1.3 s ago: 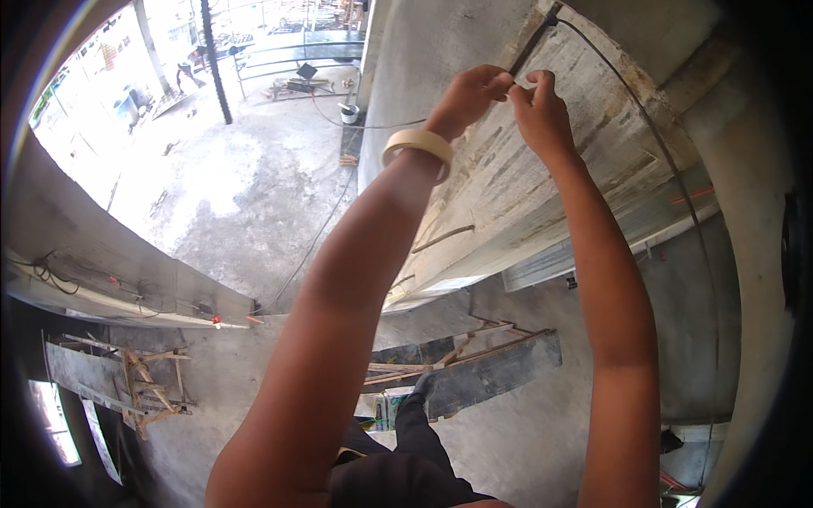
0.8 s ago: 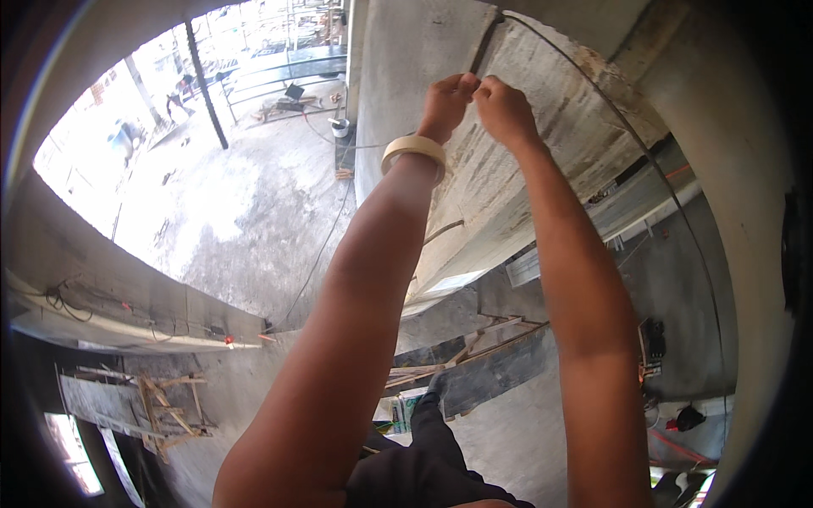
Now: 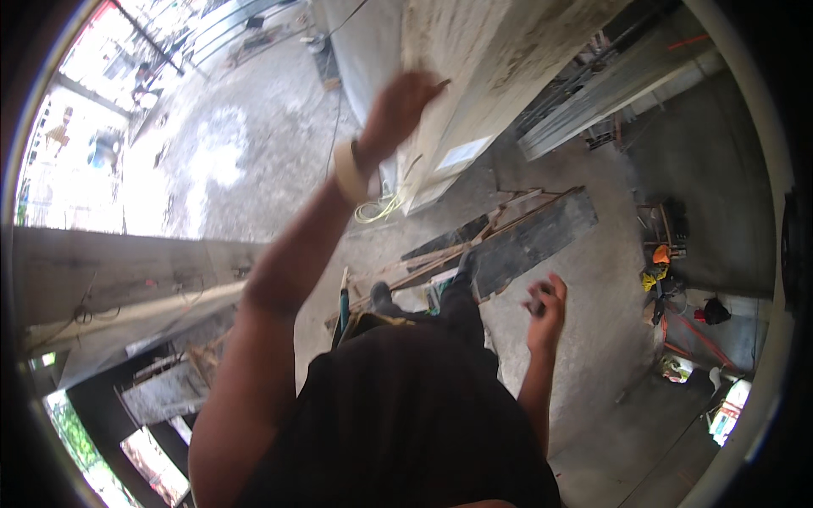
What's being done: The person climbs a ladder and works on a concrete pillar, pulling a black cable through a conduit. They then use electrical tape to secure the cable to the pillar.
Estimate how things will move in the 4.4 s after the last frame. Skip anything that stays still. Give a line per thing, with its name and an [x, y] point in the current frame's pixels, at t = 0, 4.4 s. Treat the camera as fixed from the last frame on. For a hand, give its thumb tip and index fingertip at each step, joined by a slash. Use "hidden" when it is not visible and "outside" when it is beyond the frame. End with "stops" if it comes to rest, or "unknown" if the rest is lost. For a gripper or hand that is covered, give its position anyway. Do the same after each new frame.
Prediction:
left hand: [442, 102]/[433, 84] [329, 292]/[337, 285]

